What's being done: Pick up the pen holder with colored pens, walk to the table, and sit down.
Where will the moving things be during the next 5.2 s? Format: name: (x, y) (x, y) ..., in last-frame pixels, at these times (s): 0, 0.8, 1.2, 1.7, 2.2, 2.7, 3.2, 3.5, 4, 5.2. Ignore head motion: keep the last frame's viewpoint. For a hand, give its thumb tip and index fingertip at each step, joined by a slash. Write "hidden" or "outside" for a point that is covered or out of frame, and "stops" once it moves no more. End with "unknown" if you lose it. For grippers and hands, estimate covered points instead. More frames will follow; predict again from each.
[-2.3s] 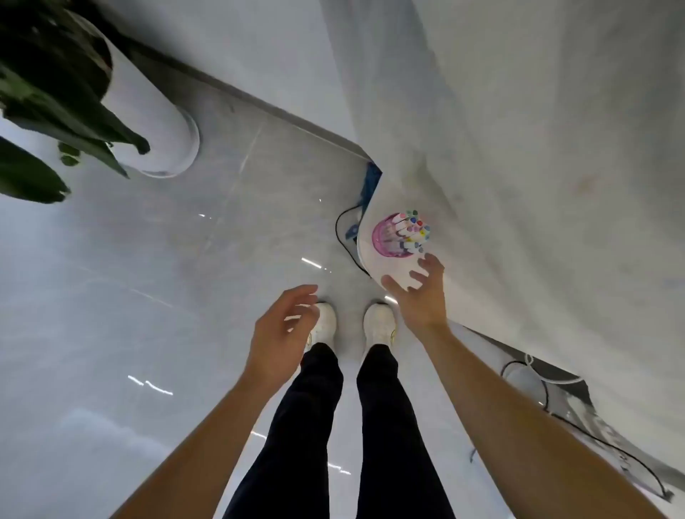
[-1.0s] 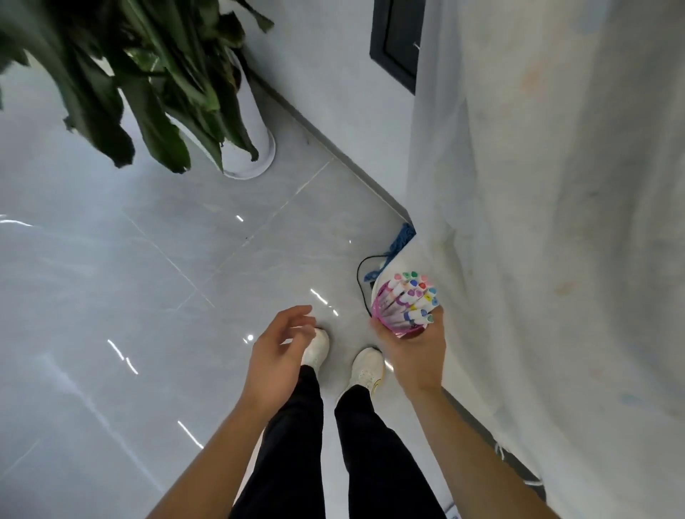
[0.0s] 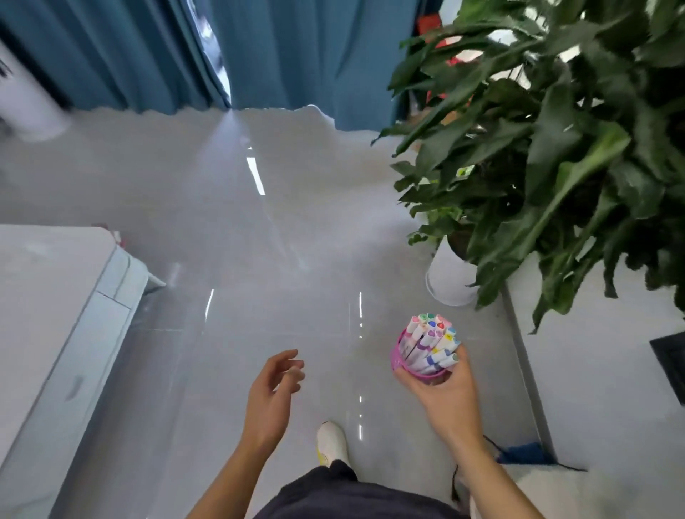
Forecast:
magenta pen holder: (420, 360) (268, 239) (231, 166) (195, 117) (155, 71) (142, 40) (96, 33) (49, 30) outside outside
bunch of colored pens: (429, 341) (269, 223) (231, 153) (193, 105) (153, 61) (138, 31) (91, 24) (43, 22) outside outside
left hand: (292, 372)/(299, 355) (183, 279)/(185, 268) (163, 214)/(163, 205) (140, 160)/(140, 153) (111, 116)/(110, 108) (97, 82)/(96, 76) (55, 71)/(54, 69) (8, 70)/(10, 68) outside outside
right hand: (394, 375)/(428, 341) (258, 260)/(279, 234) (225, 186)/(243, 170) (190, 136)/(207, 122) (152, 89)/(166, 77) (143, 57)/(149, 46) (100, 49)/(102, 37) (55, 47)/(55, 34) outside outside

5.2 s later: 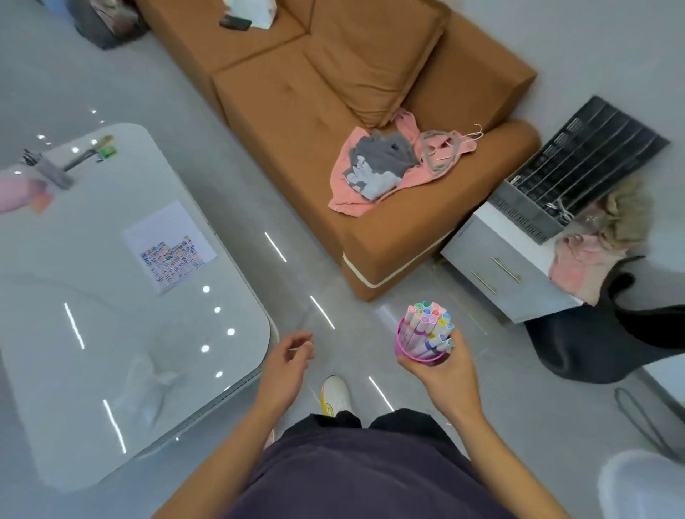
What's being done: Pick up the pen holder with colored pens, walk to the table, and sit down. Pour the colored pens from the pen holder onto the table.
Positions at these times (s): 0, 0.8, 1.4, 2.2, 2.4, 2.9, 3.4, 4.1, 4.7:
magenta pen holder: (422, 341) (319, 161) (240, 131) (148, 130) (149, 141) (173, 185) (202, 239) (216, 265) (212, 282)
bunch of colored pens: (427, 327) (317, 152) (235, 125) (139, 130) (141, 142) (163, 189) (193, 242) (205, 269) (198, 285)
pink pen: hidden hidden hidden hidden hidden hidden hidden (209, 275) (201, 290)
left hand: (308, 345)/(314, 337) (251, 219)/(254, 209) (191, 195)/(192, 189) (153, 189)/(147, 184) (173, 184)/(166, 183) (190, 182)/(171, 204) (208, 230)/(195, 251) (221, 257)/(207, 274) (215, 276)/(206, 299)
right hand: (396, 360)/(425, 327) (308, 179)/(315, 150) (236, 149)/(233, 123) (159, 141)/(139, 134) (165, 148)/(138, 146) (185, 183)/(155, 193) (213, 235)/(190, 243) (224, 262)/(199, 268) (211, 273)/(183, 284)

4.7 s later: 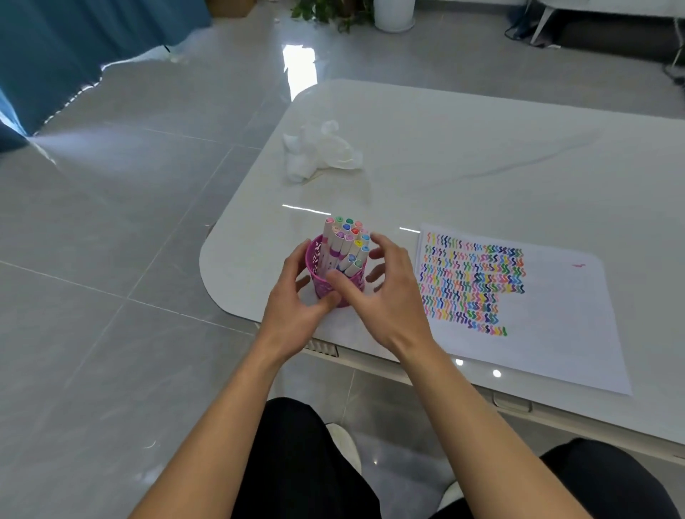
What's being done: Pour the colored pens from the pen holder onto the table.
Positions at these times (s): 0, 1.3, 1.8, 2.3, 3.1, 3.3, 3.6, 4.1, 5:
magenta pen holder: (333, 271) (314, 269) (318, 263) (306, 251) (309, 244) (311, 243) stops
bunch of colored pens: (345, 244) (326, 241) (348, 228) (403, 258) (380, 244) (376, 250) (374, 250) (384, 239) (384, 239)
pink pen: (327, 240) (305, 234) (312, 221) (317, 242) (316, 234) (320, 233) (320, 234) (322, 234) (338, 219)
light blue pen: hidden hidden hidden hidden hidden (369, 279) (369, 282) (386, 288) (386, 288)
left hand: (345, 289)/(314, 241) (333, 287)/(312, 239) (327, 284)/(299, 240) (313, 274)/(282, 227) (317, 266)/(287, 223) (321, 266)/(291, 224) (322, 266)/(291, 225) (330, 268)/(292, 223) (324, 265)/(295, 222)
right hand: (333, 270)/(371, 231) (309, 218)/(325, 223) (374, 193)/(376, 198) (439, 229)/(430, 239) (415, 217)/(408, 230) (408, 219)/(409, 227) (409, 228)/(413, 222) (417, 242)/(422, 229) (362, 206)/(364, 208)

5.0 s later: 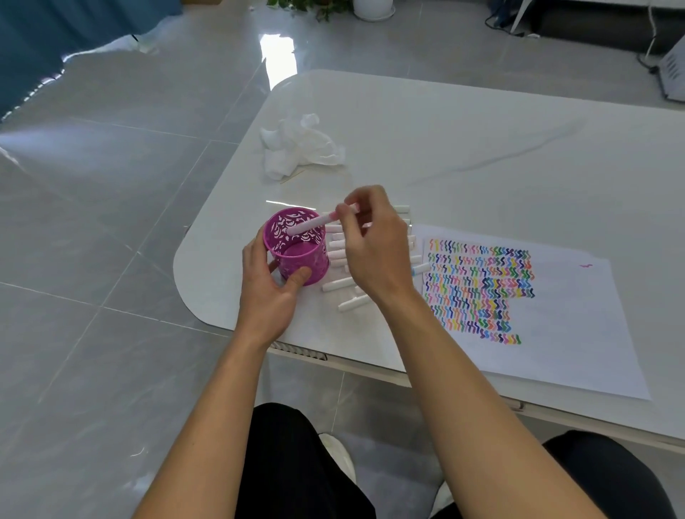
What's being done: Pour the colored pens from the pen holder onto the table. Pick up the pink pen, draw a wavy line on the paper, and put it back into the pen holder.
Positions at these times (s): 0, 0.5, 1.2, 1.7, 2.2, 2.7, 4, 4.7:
pink pen: (321, 219) (382, 266) (388, 265) (388, 265) (388, 265) (388, 265) (495, 272) (515, 309)
pink pen's white cap: hidden hidden hidden hidden hidden hidden (516, 264) (505, 273)
left hand: (307, 269)/(275, 224) (306, 267)/(266, 232) (336, 308)/(338, 291) (402, 333)/(408, 319) (405, 277)/(409, 261) (400, 262)/(397, 255) (525, 274)/(519, 258) (515, 286)/(512, 297)
right hand: (345, 206)/(347, 208) (413, 272)/(406, 268) (453, 315)/(452, 313) (513, 357)/(505, 352) (491, 294)/(486, 293) (487, 291)/(480, 290) (526, 280)/(514, 285) (520, 296)/(513, 313)

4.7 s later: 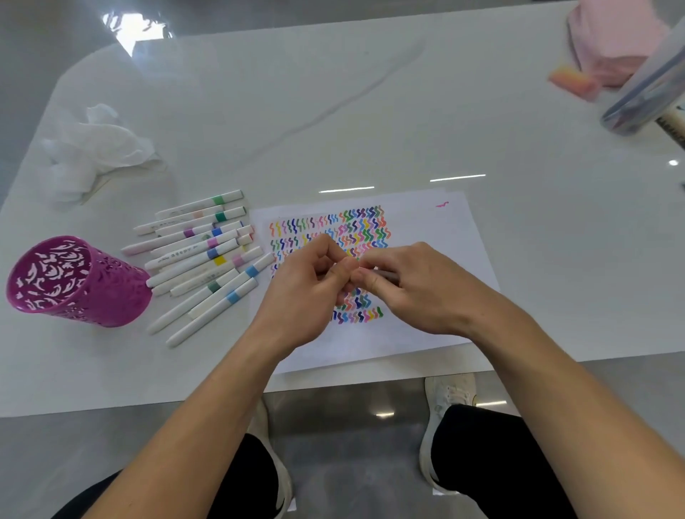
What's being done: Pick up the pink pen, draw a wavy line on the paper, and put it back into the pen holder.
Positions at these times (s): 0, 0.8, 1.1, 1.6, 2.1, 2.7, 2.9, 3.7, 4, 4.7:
pink pen: (381, 274) (430, 266) (439, 262) (413, 283) (411, 284) (414, 288) (429, 278) (415, 229) (403, 231) (384, 241)
pink pen's white cap: (337, 247) (336, 259) (339, 272) (340, 273) (339, 272) (339, 273) (339, 272) (336, 253) (340, 255) (333, 259)
left hand: (349, 259)/(348, 273) (339, 258)/(347, 247) (340, 267)/(344, 261) (341, 269)/(342, 265) (343, 268)/(342, 263) (340, 267)/(342, 263) (341, 266)/(343, 262) (337, 251)/(348, 246) (338, 255)/(351, 248) (333, 258)/(343, 251)
right hand: (355, 270)/(359, 288) (435, 241)/(404, 242) (395, 241)/(396, 258) (375, 269)/(398, 272) (375, 270)/(396, 274) (376, 276)/(400, 281) (390, 264)/(409, 268) (391, 226)/(383, 229) (379, 227)/(373, 231) (360, 238)/(352, 248)

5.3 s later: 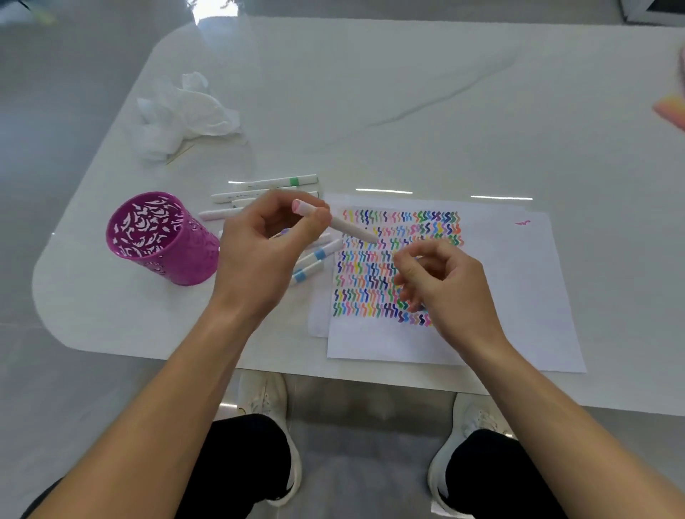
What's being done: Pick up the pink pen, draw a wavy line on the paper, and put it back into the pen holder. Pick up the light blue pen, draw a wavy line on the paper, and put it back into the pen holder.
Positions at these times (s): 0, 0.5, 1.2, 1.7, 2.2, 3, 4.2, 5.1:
pink pen: (335, 223) (124, 178) (179, 215) (173, 221) stops
light blue pen: (306, 273) (306, 273) (306, 273) (306, 273) (309, 276) (392, 280) (456, 287) (486, 268)
pink pen's white cap: (304, 209) (93, 153) (179, 208) stops
light blue pen's white cap: hidden hidden hidden hidden hidden (407, 240) hidden (399, 264)
left hand: (325, 210)/(326, 206) (88, 158)/(92, 142) (168, 209)/(155, 194) (293, 255)/(293, 237) (319, 273)/(308, 261) (404, 251)/(405, 248) (437, 272)/(429, 291) (412, 265)/(407, 266)
right hand: (399, 253)/(399, 257) (358, 275)/(358, 275) (351, 274)/(347, 270) (373, 265)/(368, 263) (382, 264)/(378, 264) (410, 258)/(405, 250) (434, 285)/(441, 294) (476, 264)/(484, 258)

